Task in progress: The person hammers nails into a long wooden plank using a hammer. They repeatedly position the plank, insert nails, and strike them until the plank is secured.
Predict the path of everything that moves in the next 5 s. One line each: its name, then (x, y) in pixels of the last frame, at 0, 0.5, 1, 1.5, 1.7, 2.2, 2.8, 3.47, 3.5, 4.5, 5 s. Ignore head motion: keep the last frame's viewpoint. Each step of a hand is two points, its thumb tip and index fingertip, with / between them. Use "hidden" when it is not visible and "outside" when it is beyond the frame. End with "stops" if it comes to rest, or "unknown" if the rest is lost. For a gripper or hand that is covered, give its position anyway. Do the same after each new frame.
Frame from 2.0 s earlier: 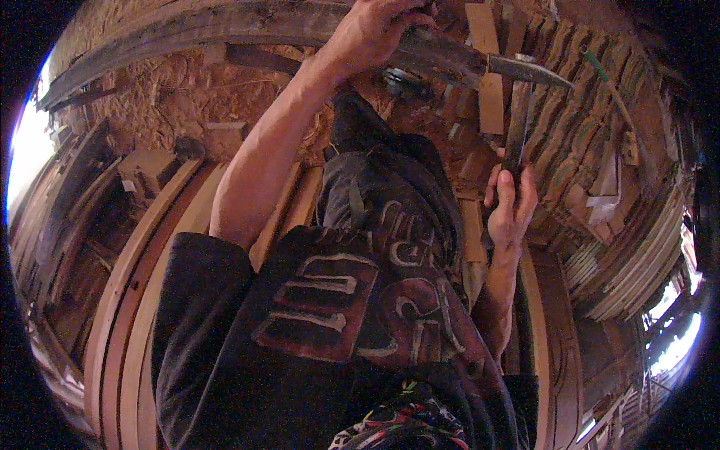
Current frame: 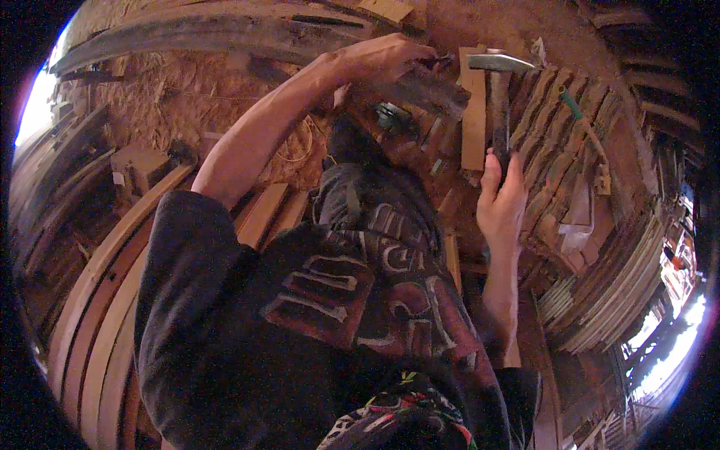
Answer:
hammer with dark wooden handle: (499, 103) (470, 131) (470, 135) (469, 133) (469, 133) (499, 74) (570, 94) (613, 93) (572, 82) (476, 81) (433, 47)
large dark metal nail: (439, 61) (449, 80) (423, 39) (419, 52) (420, 50) (425, 53) (432, 63) (424, 53) (425, 53) (412, 57) hidden
left hand: (409, 65)/(434, 55) (425, 82)/(438, 76) (421, 40)/(430, 38) (423, 51)/(428, 44) (417, 48)/(423, 43) (416, 63)/(426, 56) (425, 73)/(432, 65) (416, 65)/(427, 56) (416, 65)/(427, 56) (414, 31)/(401, 28) (432, 13)/(432, 20)
right hand: (489, 153)/(497, 147) (462, 166)/(471, 162) (461, 173)/(469, 167) (462, 173)/(466, 164) (461, 171)/(465, 163) (499, 139)/(510, 126) (523, 133)/(532, 119) (548, 114)/(545, 98) (535, 112)/(537, 98) (439, 106)/(476, 102) (434, 64)/(428, 66)

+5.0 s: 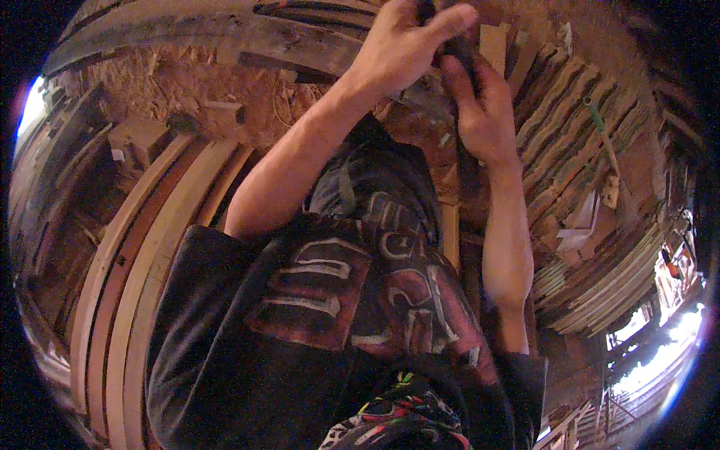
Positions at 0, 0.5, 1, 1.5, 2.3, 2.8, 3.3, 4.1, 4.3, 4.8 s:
hammer with dark wooden handle: (452, 39) (187, 19) (183, 73) (176, 57) (169, 65) (169, 68) (174, 66) (201, 109) (206, 126) (229, 82)
large dark metal nail: hidden hidden hidden hidden hidden hidden hidden (194, 117) (201, 135) (222, 97)
black pincers with orange bands: (309, 11) (309, 11) (430, 53) (492, 177) (490, 152) (486, 146) (493, 165) (380, 6) (340, 17) (321, 17)
left hand: (456, 1)/(455, 4) (198, 19)/(196, 22) (195, 19)/(187, 18) (185, 10)/(182, 5) (179, 18)/(172, 13) (179, 17)/(173, 13) (190, 8)/(186, 7) (197, 101)/(210, 106) (207, 121)/(220, 124) (229, 87)/(240, 67)
right hand: (450, 62)/(444, 57) (371, 17)/outside (474, 75)/(469, 51) (515, 231)/(505, 211) (555, 196)/(526, 171) (524, 160)/(518, 158) (527, 210)/(526, 198) (421, 36)/(414, 25) (386, 34)/(363, 20) (350, 119)/(340, 75)

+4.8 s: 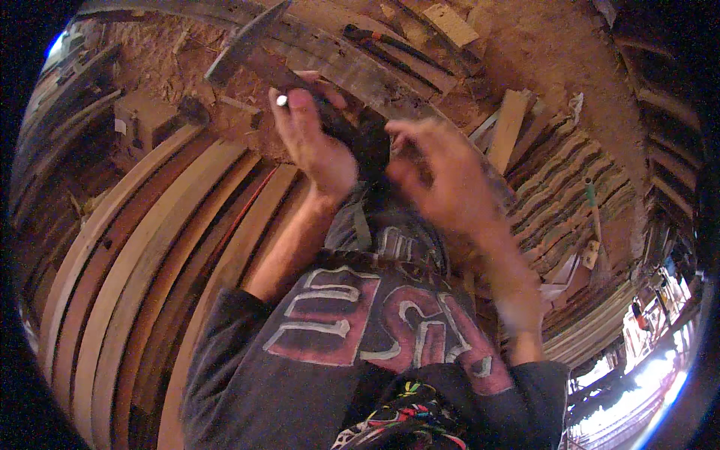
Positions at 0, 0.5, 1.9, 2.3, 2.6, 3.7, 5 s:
hammer with dark wooden handle: (295, 88) (491, 177) (485, 150) (467, 135) (435, 107) (500, 198) (505, 204)
left hand: (296, 93)/(308, 75) (357, 100)/(340, 99) (339, 84)/(330, 79) (343, 86)/(335, 80) (346, 85)/(336, 78) (322, 87)/(320, 76) (327, 63)/(284, 57)
right hand: (400, 158)/(399, 114) (502, 237)/(484, 222) (506, 198)/(501, 185) (494, 186)/(488, 173) (471, 167)/(470, 158) (511, 249)/(511, 236) (515, 250)/(514, 240)

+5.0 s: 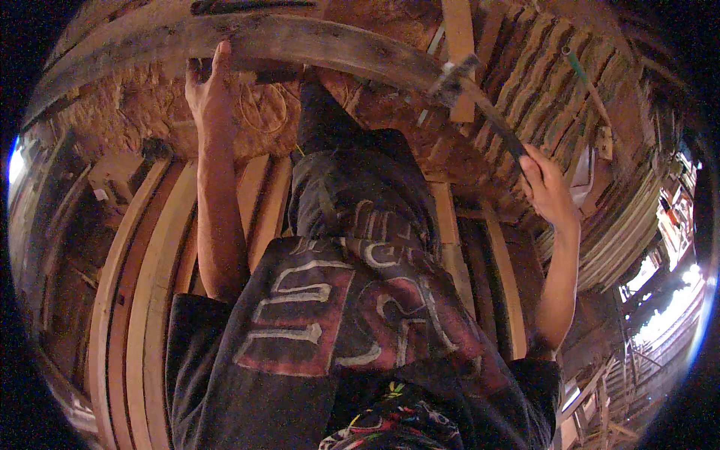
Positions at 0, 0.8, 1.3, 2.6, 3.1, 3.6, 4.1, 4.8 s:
hammer with dark wooden handle: (488, 110) (488, 102) (504, 123) outside outside (436, 14) outside (301, 5)
left hand: (229, 45)/(198, 61) (218, 37)/(212, 43) (215, 33)/(213, 56) (236, 60)/(236, 60) (299, 187)/(300, 192) (292, 179)/(293, 180) (272, 157)/(275, 152) (246, 143)/(242, 134)
right hand: (519, 158)/(515, 148) (519, 144)/(514, 131) (525, 165)/(530, 152) (369, 16)/outside (337, 3)/outside (477, 55)/(466, 22) (427, 22)/outside (358, 39)/outside

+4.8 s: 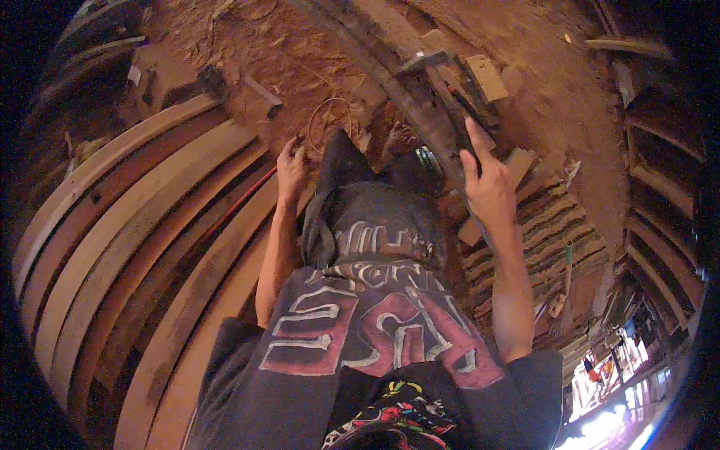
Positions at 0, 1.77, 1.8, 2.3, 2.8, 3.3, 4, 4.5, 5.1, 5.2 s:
hammer with dark wooden handle: (450, 103) (470, 138) (473, 139) (503, 162) (498, 164) (500, 192) (499, 185) (496, 184) (550, 53) (467, 69)
large dark metal nail: hidden (356, 84) (359, 82) (397, 67) (397, 99) (397, 90) (397, 77) (401, 74) (414, 60) (411, 64)
left hand: (304, 147)/(303, 137) (365, 88)/(364, 71) (368, 85)/(367, 69) (398, 63)/(399, 54) (395, 107)/(398, 82) (398, 163)/(418, 134) (394, 65)/(398, 60) (400, 58)/(409, 54) (411, 69)/(417, 66) (410, 70)/(416, 67)
right hand: (463, 153)/(470, 118) (468, 187)/(486, 161) (470, 191)/(491, 168) (477, 202)/(485, 192) (478, 212)/(475, 201) (475, 231)/(475, 221) (478, 226)/(474, 215) (480, 226)/(474, 215) (518, 135)/(525, 108) (502, 123)/(513, 98)

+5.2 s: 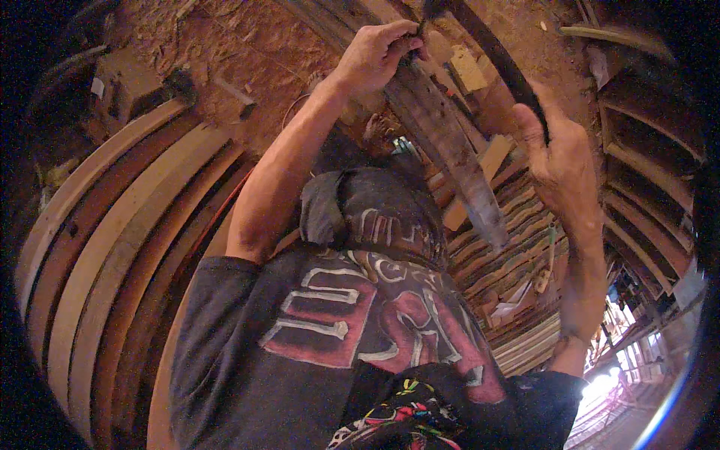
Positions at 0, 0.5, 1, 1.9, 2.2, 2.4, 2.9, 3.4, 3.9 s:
hammer with dark wooden handle: (491, 47) (564, 39) (490, 54) (470, 108) (465, 85) (457, 81) (466, 94) (432, 97) (424, 84)
large dark metal nail: (417, 36) (414, 42) (422, 47) (398, 43) (390, 1) hidden hidden hidden hidden
left hand: (417, 41)/(423, 39) (410, 54)/(417, 50) (412, 52)/(419, 50) (405, 15)/(394, 5) outside/(397, 0) outside outside outside outside
right hand: (528, 109)/(535, 83) (557, 106)/(556, 72) (553, 103)/(545, 84) (422, 130)/(444, 127) (418, 111)/(443, 112) (414, 112)/(442, 112) (409, 121)/(439, 124) (394, 136)/(432, 117) (385, 128)/(421, 108)

